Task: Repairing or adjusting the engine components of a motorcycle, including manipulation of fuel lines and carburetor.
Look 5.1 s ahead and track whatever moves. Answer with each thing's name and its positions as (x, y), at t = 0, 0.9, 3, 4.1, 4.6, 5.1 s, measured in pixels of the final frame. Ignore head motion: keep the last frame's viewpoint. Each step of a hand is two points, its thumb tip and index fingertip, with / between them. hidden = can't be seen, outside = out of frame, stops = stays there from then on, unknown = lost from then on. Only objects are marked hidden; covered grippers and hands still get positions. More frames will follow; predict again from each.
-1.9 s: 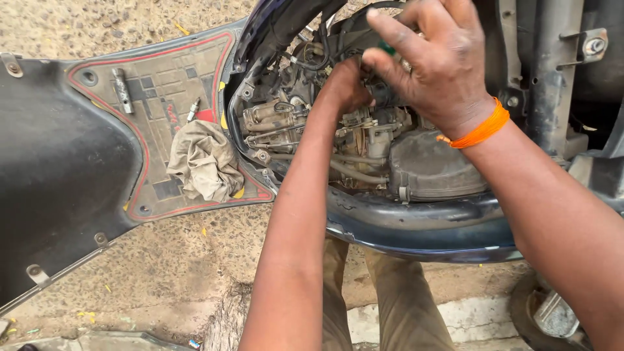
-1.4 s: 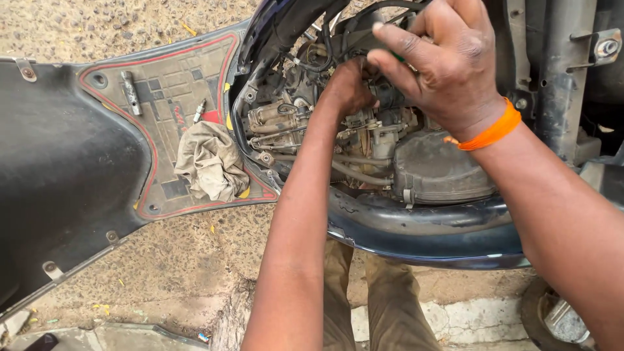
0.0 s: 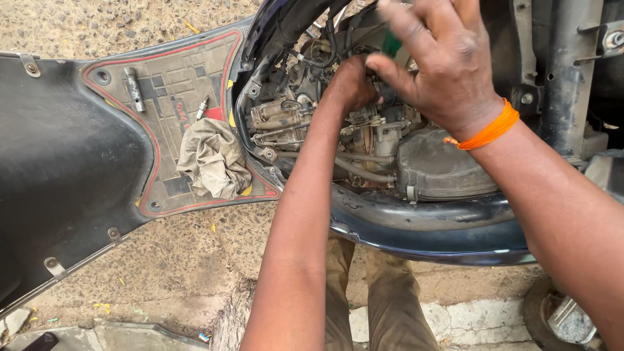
green-handled screwdriver: (388, 49) (383, 59) (386, 62) (390, 55) (380, 66) (384, 76)
left hand: (383, 100)/(378, 67) (382, 102)/(376, 69) (382, 84)/(382, 78) (374, 83)/(376, 84) (375, 79)/(373, 81) (374, 78)/(372, 75)
right hand: (378, 57)/(386, 8) (372, 62)/(369, 22) (390, 74)/(408, 36) (405, 70)/(394, 24) (376, 78)/(397, 41) (398, 87)/(411, 61)

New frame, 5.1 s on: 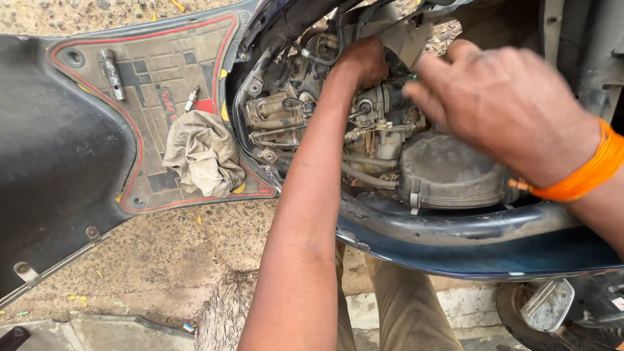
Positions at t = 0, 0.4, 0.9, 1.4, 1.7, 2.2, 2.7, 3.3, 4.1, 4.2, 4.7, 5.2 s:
green-handled screwdriver: (409, 76) (402, 70) (399, 68) (403, 75) (405, 80) (406, 78) (406, 71) (408, 70) (404, 69) (405, 70) (408, 75) (417, 63)
left hand: (377, 68)/(375, 65) (382, 66)/(379, 68) (383, 66)/(379, 64) (386, 68)/(382, 67) (387, 68)/(383, 67) (389, 68)/(385, 69) (392, 69)/(387, 72) (391, 69)/(389, 71) (388, 66)/(385, 68) (390, 66)/(387, 67) stops
right hand: (423, 89)/(439, 62) (412, 84)/(412, 56) (405, 81)/(404, 42) (418, 89)/(411, 51) (415, 78)/(420, 52) (414, 74)/(421, 49) (415, 79)/(414, 38) (401, 84)/(433, 53) (409, 73)/(441, 41) (416, 78)/(430, 61) (420, 83)/(439, 63) (424, 60)/(467, 42)

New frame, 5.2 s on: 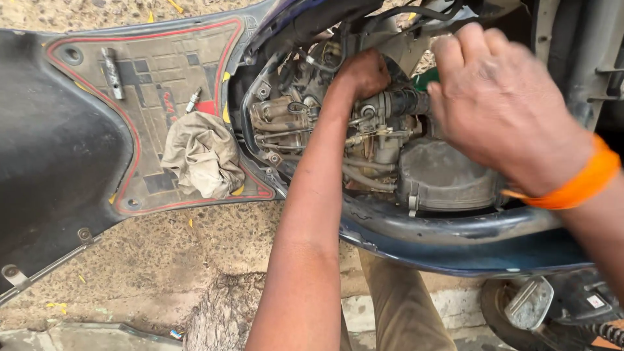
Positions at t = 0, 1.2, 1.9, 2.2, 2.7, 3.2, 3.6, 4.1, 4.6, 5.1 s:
green-handled screwdriver: (417, 82) hidden hidden hidden hidden hidden hidden hidden (410, 80) (200, 199)
left hand: (384, 79)/(382, 79) (472, 100)/(449, 49) (450, 66)/(433, 55) (466, 84)/(436, 48) (484, 97)/(452, 53) (450, 105)/(444, 64) (465, 92)/(446, 76) (449, 84)/(438, 32) (438, 97)/(439, 62) (200, 200)/(199, 183)
right hand: (424, 80)/(463, 65) (410, 123)/(420, 20) (414, 111)/(441, 3) (409, 110)/(440, 3) (404, 108)/(441, 6) (421, 81)/(430, 8) (427, 114)/(412, 47) (422, 93)/(412, 20) (417, 107)/(402, 39) (434, 118)/(442, 103)

